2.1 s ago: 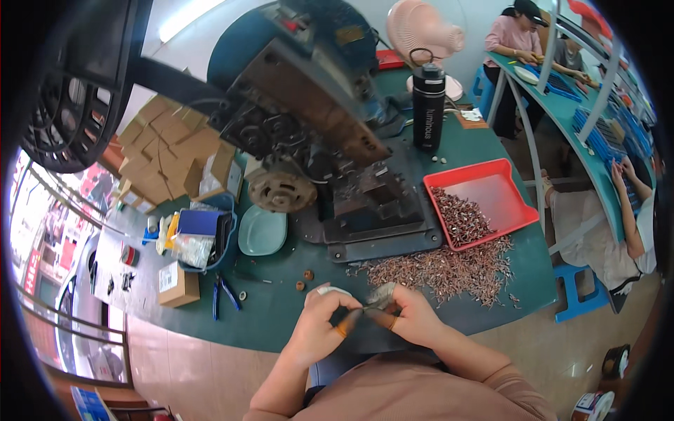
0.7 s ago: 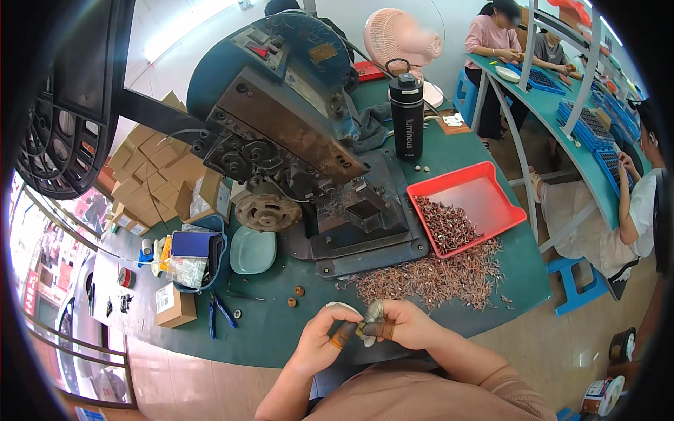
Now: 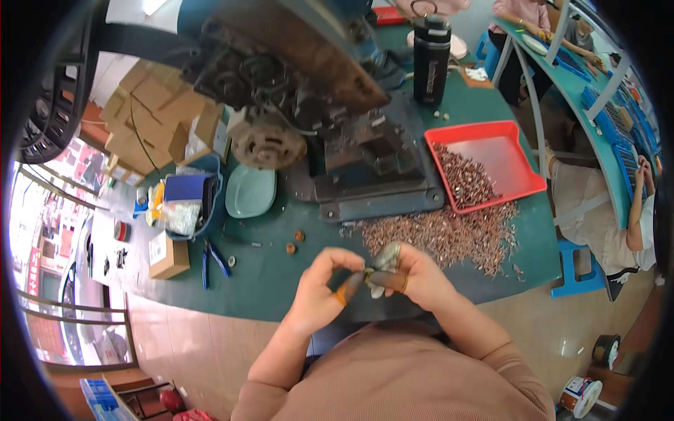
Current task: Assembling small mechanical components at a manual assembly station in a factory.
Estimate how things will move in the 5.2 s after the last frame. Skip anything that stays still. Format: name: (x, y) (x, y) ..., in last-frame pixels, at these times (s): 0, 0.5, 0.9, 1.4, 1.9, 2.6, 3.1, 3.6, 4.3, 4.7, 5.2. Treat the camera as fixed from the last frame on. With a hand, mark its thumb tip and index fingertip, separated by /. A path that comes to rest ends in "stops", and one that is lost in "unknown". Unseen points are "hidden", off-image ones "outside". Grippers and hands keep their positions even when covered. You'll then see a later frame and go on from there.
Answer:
yellowish rubber finger cot: (368, 273) (365, 281) (369, 276) (372, 268) (374, 278) (366, 278) (354, 273) (357, 267) (356, 273) (354, 277) (361, 281)
left hand: (357, 281)/(356, 267) (357, 283)/(361, 269) (357, 277)/(360, 265) (366, 286)/(366, 273) (365, 294)/(366, 282) (356, 287)/(357, 278) (349, 282)/(346, 275) (332, 264)/(343, 254) (348, 275)/(347, 264) (345, 273)/(346, 261) (349, 275)/(354, 253)
right hand: (373, 280)/(378, 273) (375, 278)/(374, 277) (376, 271)/(374, 275) (383, 262)/(379, 268) (380, 270)/(383, 277) (371, 271)/(373, 274) (368, 272)/(363, 264) (365, 272)/(369, 265) (363, 278)/(366, 268) (358, 287)/(358, 269) (355, 292)/(356, 275)

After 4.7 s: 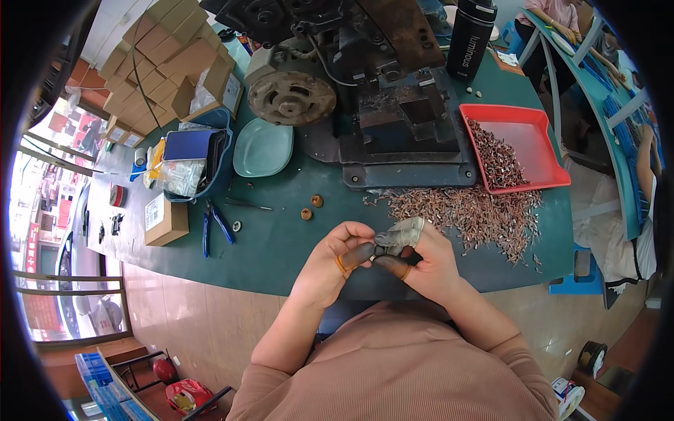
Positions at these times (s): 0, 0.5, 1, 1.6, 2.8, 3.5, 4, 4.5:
yellowish rubber finger cot: (379, 249) (385, 254) (398, 219) (410, 233) hidden hidden hidden hidden
rolled brown rubber finger cot: (317, 200) (317, 200) (317, 200) (317, 200) (312, 208) (382, 242) (387, 235) (386, 231)
left hand: (370, 245)/(369, 231) (374, 247)/(379, 222) (339, 289)/(355, 197) (376, 332)/(380, 216) (314, 209)/(312, 199) (368, 243)/(366, 233) (370, 244)/(374, 229) (373, 240)/(375, 227)
right hand: (381, 261)/(384, 242) (376, 266)/(381, 247) (381, 255)/(376, 249) (382, 262)/(376, 272) (390, 269)/(384, 257) (389, 252)/(391, 240) (393, 244)/(396, 232) (397, 240)/(394, 227)

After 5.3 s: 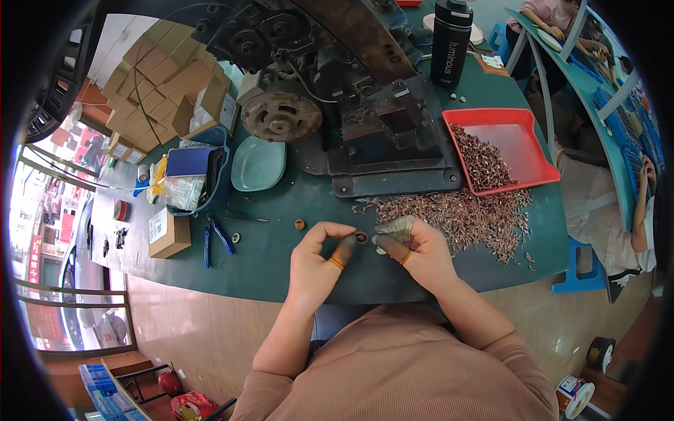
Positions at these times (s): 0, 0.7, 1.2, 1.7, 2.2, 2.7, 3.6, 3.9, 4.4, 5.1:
rolled brown rubber finger cot: (361, 237) (367, 241) (364, 248) (362, 246) (366, 245) (355, 243) hidden hidden (351, 236) (348, 235)
left hand: (350, 243)/(349, 232) (355, 244)/(352, 232) (271, 229)/(326, 228) (322, 231)/(336, 228) (356, 250)/(355, 237) (345, 244)/(345, 233) (263, 271)/(314, 191) (268, 252)/(310, 191) (339, 242)/(338, 229) (346, 244)/(347, 226)
right hand: (380, 244)/(381, 233) (377, 247)/(379, 237) (376, 250)/(379, 239) (374, 248)/(376, 240) (380, 243)/(376, 236) (422, 207)/(372, 222) (426, 210)/(365, 233) (413, 216)/(377, 224) (369, 236)/(370, 224) (361, 237)/(362, 227)

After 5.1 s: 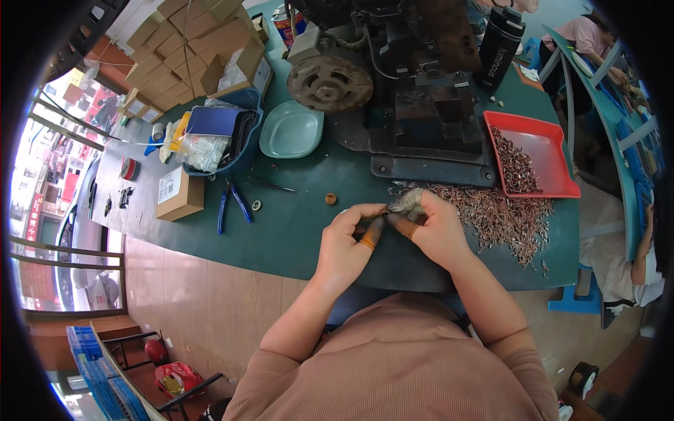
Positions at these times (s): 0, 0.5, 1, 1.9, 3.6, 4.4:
stained orange rubber finger cot: hidden hidden hidden hidden (384, 263) (378, 215)
left hand: (377, 226)/(381, 207) (370, 221)/(371, 209) (381, 227)/(380, 209) (372, 220)/(373, 214) (388, 274)/(396, 251) (353, 225)/(355, 205)
right hand: (393, 220)/(396, 211) (388, 227)/(390, 211) (394, 218)/(400, 206) (387, 218)/(391, 209) (391, 259)/(383, 259) (382, 220)/(391, 208)

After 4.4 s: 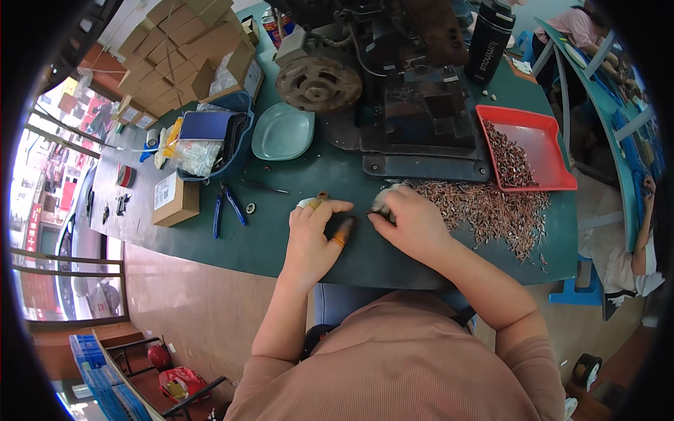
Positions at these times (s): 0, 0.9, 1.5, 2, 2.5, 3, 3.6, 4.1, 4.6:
stained orange rubber finger cot: (371, 214) (380, 219) (379, 222) (383, 229) (391, 229) (391, 232) hidden hidden (388, 258)
left hand: (346, 224)/(348, 205) (373, 231)/(367, 220) (369, 229)/(373, 218) (376, 229)/(371, 220) (379, 229)/(377, 224) (381, 248)/(393, 223) (395, 265)/(413, 236) (394, 264)/(410, 241) (388, 272)/(396, 250)
right hand: (374, 219)/(383, 207) (387, 223)/(391, 218) (388, 228)/(390, 217) (386, 229)/(384, 211) (394, 224)/(394, 209) (392, 232)/(393, 222) (379, 245)/(370, 221) (379, 246)/(374, 228) (363, 257)/(356, 246)

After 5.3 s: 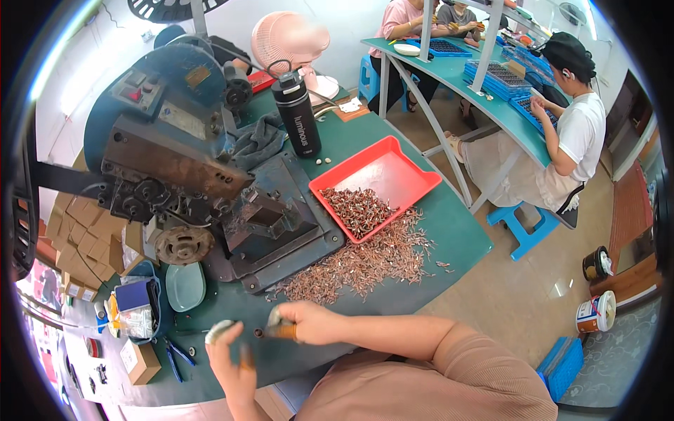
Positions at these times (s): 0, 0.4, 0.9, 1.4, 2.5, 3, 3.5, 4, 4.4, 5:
rolled brown rubber finger cot: (258, 333) (258, 333) (257, 333) (272, 322) (273, 311) (274, 311) (280, 311) (272, 314) (274, 313) (279, 313)
left hand: (255, 346)/(245, 329) (258, 339)/(241, 319) (264, 336)/(256, 330) (278, 332)/(266, 321) (273, 319)/(270, 311) (275, 318)/(268, 316) (280, 321)/(274, 315) (271, 319)/(263, 314) (270, 320)/(265, 317) (270, 320)/(269, 313)
right hand: (270, 335)/(271, 334) (290, 301)/(285, 300) (283, 320)/(279, 316) (282, 323)/(280, 317) (286, 318)/(287, 308) (285, 316)/(285, 303) (287, 314)/(289, 302) (286, 321)/(285, 308) (285, 321)/(281, 309) (287, 321)/(290, 307)

